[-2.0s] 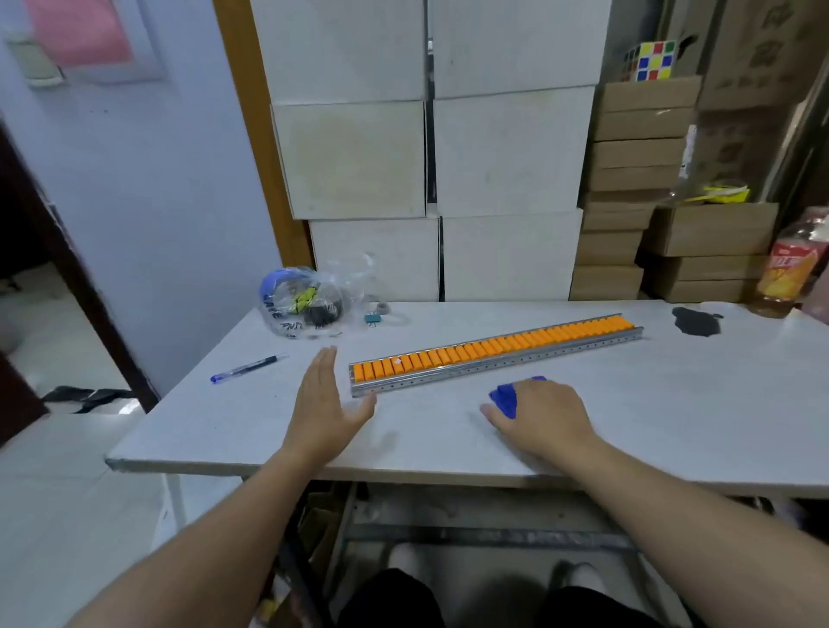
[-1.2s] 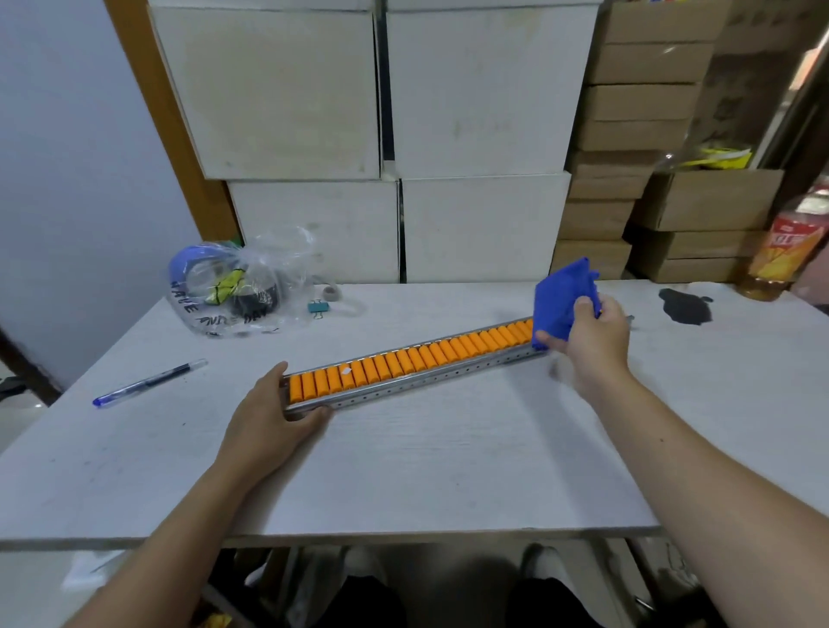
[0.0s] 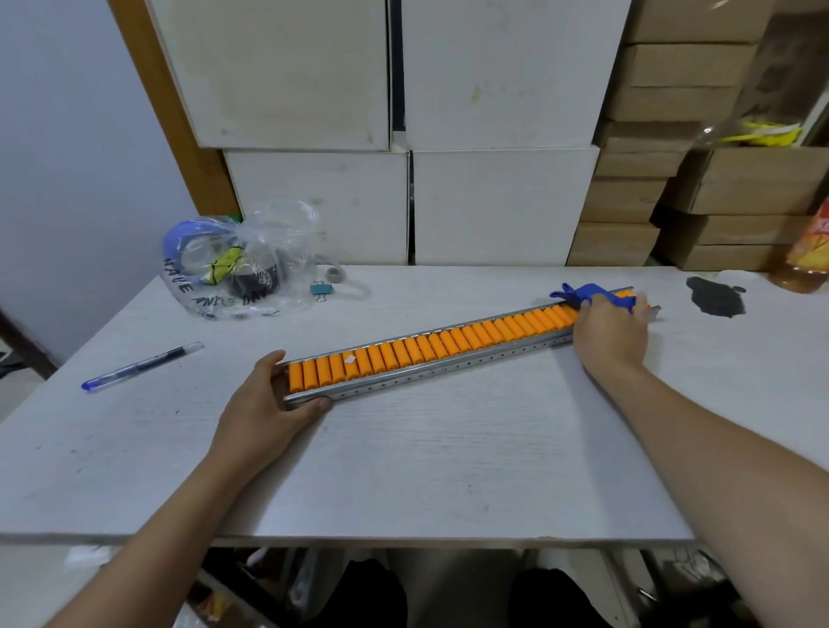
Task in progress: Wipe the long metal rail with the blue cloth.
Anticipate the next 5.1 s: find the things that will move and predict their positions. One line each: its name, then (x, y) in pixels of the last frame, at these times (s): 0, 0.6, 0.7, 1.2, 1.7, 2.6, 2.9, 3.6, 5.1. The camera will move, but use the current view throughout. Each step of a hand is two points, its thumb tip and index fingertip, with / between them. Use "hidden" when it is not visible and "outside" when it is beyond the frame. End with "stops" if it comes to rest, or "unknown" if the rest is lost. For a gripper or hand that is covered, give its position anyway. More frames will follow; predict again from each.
blue cloth: (593, 297) (446, 328) (399, 335) (237, 359) (329, 354) (364, 349) (403, 344) (434, 343) (438, 322)
left hand: (328, 399)/(286, 348) (317, 404)/(285, 359) (317, 403)/(284, 360) (293, 403)/(233, 352) (189, 387)/(208, 365) (422, 528)/(403, 448) (422, 479)/(410, 420) (400, 428)/(408, 418) (314, 405)/(277, 347)
right hand: (591, 299)/(597, 322) (438, 331)/(443, 338) (395, 342)/(399, 347) (266, 355)/(258, 382) (355, 343)/(344, 350) (395, 333)/(380, 344) (430, 331)/(427, 344) (460, 331)/(451, 339) (442, 328)/(447, 341)

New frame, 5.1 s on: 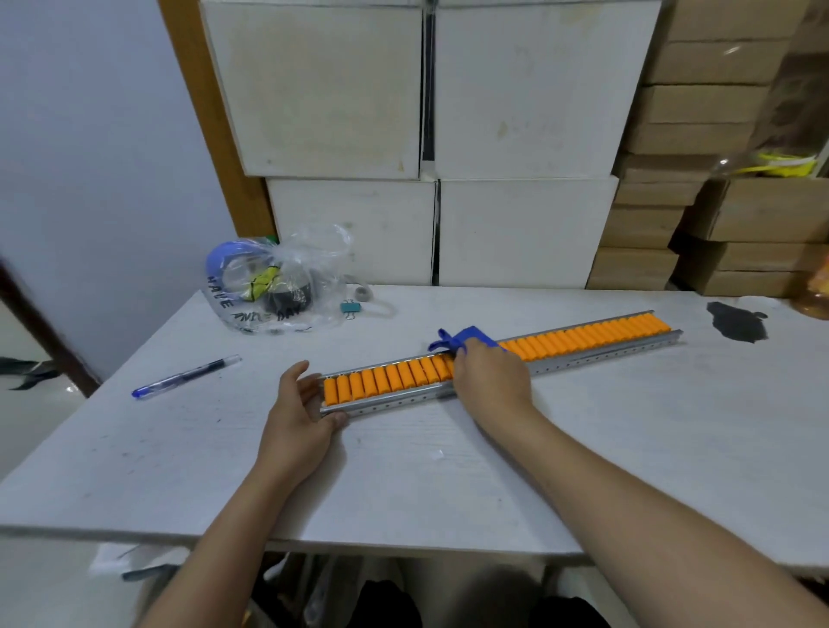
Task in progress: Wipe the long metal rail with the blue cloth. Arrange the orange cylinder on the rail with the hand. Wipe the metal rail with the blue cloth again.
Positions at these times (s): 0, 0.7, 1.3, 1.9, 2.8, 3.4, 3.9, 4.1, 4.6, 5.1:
blue cloth: (465, 341) (348, 343) (382, 395) (503, 425) (515, 423) (515, 423) (515, 423) (515, 423) (515, 423) (495, 426)
left hand: (346, 417)/(312, 361) (344, 412)/(288, 354) (345, 414)/(303, 360) (344, 413)/(307, 362) (341, 415)/(309, 365) (344, 417)/(310, 366) (342, 415)/(314, 366) (342, 416)/(315, 366) (336, 416)/(309, 364) (343, 413)/(310, 362)
right hand: (468, 346)/(472, 359) (372, 326)/(350, 334) (402, 376)/(389, 389) (492, 458)/(489, 414) (391, 390)/(393, 393) (585, 345)/(579, 346) (642, 322)/(653, 331) (583, 321)/(594, 307) (340, 413)/(334, 393) (476, 461)/(484, 402)

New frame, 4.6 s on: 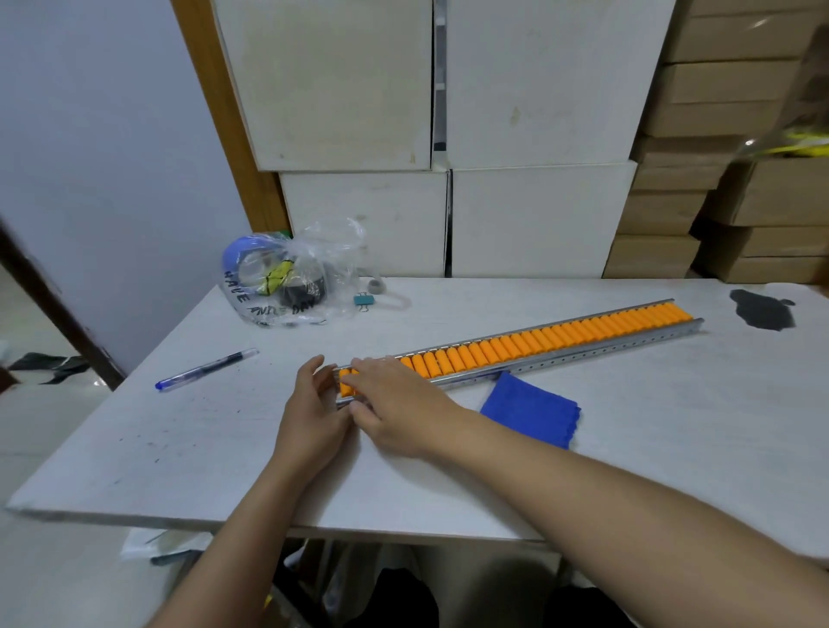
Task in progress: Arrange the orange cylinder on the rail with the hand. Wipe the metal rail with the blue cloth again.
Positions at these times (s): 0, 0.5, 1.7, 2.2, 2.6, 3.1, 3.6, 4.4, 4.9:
blue cloth: (531, 413) (511, 416) (358, 373) (553, 325) (665, 300) (507, 287) (351, 376) (648, 306) (647, 281)
left hand: (353, 406)/(326, 356) (360, 404)/(327, 354) (356, 401)/(299, 347) (358, 407)/(314, 350) (361, 410)/(325, 354) (365, 410)/(327, 353) (350, 405)/(321, 354) (363, 407)/(324, 353) (360, 408)/(328, 355)
right hand: (357, 404)/(351, 384) (492, 451)/(500, 392) (373, 394)/(372, 384) (559, 341)/(557, 333) (659, 310)/(664, 326) (511, 304)/(502, 289) (365, 400)/(363, 389) (651, 320)/(651, 322) (649, 290)/(649, 286)

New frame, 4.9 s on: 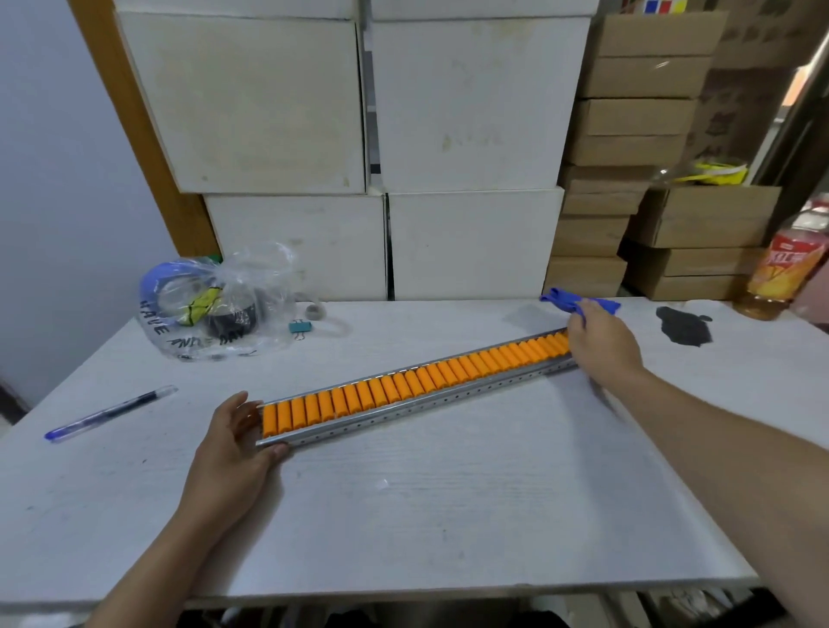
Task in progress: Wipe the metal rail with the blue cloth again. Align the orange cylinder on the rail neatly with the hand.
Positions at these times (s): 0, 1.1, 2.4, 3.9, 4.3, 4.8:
blue cloth: (578, 303) (469, 480) stops
left hand: (287, 448)/(252, 391) (287, 437)/(226, 383) (288, 448)/(247, 390) (282, 454)/(244, 395) (283, 460)/(245, 396) (313, 451)/(293, 398)
right hand: (578, 313)/(579, 308) (241, 451)/(246, 426) (590, 325)/(605, 330) (233, 455)/(238, 416) (352, 412)/(343, 387) (397, 402)/(385, 364)

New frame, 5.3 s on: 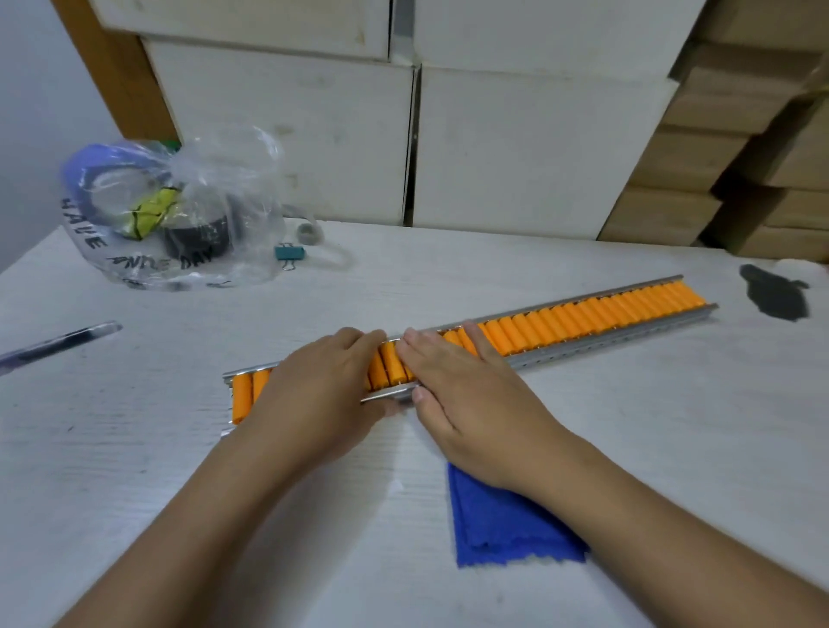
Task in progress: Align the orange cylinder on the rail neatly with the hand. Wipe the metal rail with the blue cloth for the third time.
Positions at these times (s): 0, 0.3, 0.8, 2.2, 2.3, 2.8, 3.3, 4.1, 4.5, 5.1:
blue cloth: (509, 511) (509, 511) (509, 511) (509, 511) (509, 511) (509, 511) (509, 511) (509, 511) (509, 511) (578, 392)
left hand: (407, 393)/(394, 317) (410, 388)/(398, 312) (408, 386)/(399, 323) (530, 361)/(514, 268) (530, 359)/(513, 266) (529, 358)/(514, 283) (526, 358)/(512, 283) (528, 357)/(519, 285) (500, 362)/(492, 279) (337, 383)/(274, 299)
right hand: (413, 385)/(396, 335) (525, 349)/(511, 305) (394, 397)/(383, 341) (555, 364)/(534, 313) (545, 366)/(523, 317) (645, 326)/(631, 294) (549, 357)/(534, 309) (681, 299)/(686, 289) (574, 462)/(541, 397) (616, 392)/(592, 390)

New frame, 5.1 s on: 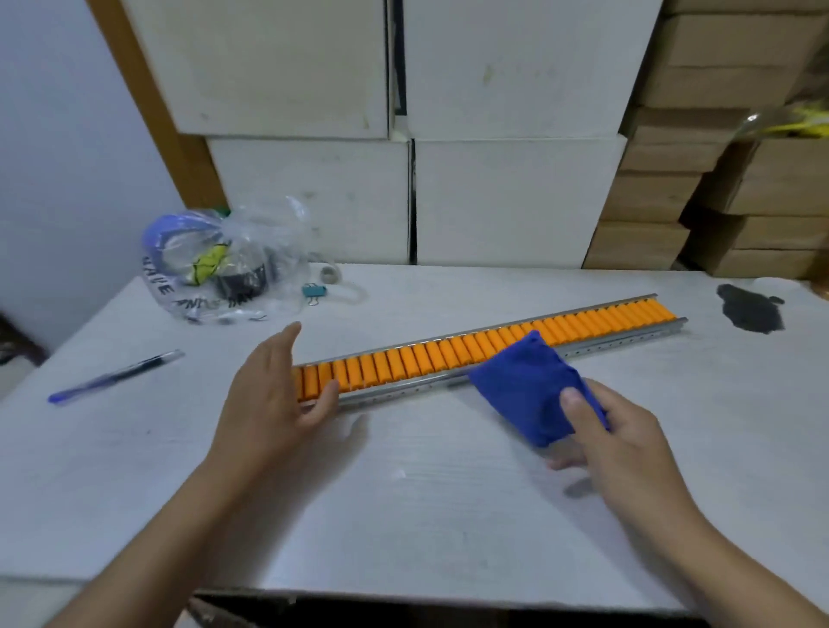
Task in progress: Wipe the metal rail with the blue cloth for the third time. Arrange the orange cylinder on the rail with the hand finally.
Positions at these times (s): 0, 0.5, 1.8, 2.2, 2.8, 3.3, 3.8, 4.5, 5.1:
blue cloth: (535, 388) (278, 359) (668, 284) (364, 319) (374, 351) (626, 299) (626, 278) (461, 457) (461, 457)
left hand: (347, 388)/(299, 325) (299, 417)/(289, 387) (308, 424)/(275, 363) (309, 424)/(280, 367) (305, 424)/(267, 366) (304, 422)/(272, 369) (305, 422)/(273, 369) (306, 422)/(273, 367) (285, 420)/(249, 351)
right hand: (563, 386)/(540, 384) (284, 386)/(276, 348) (663, 291)/(664, 309) (369, 342)/(360, 314) (381, 379)/(376, 356) (627, 322)/(627, 323) (627, 292)/(627, 280) (462, 468)/(452, 421) (241, 433)/(253, 388)

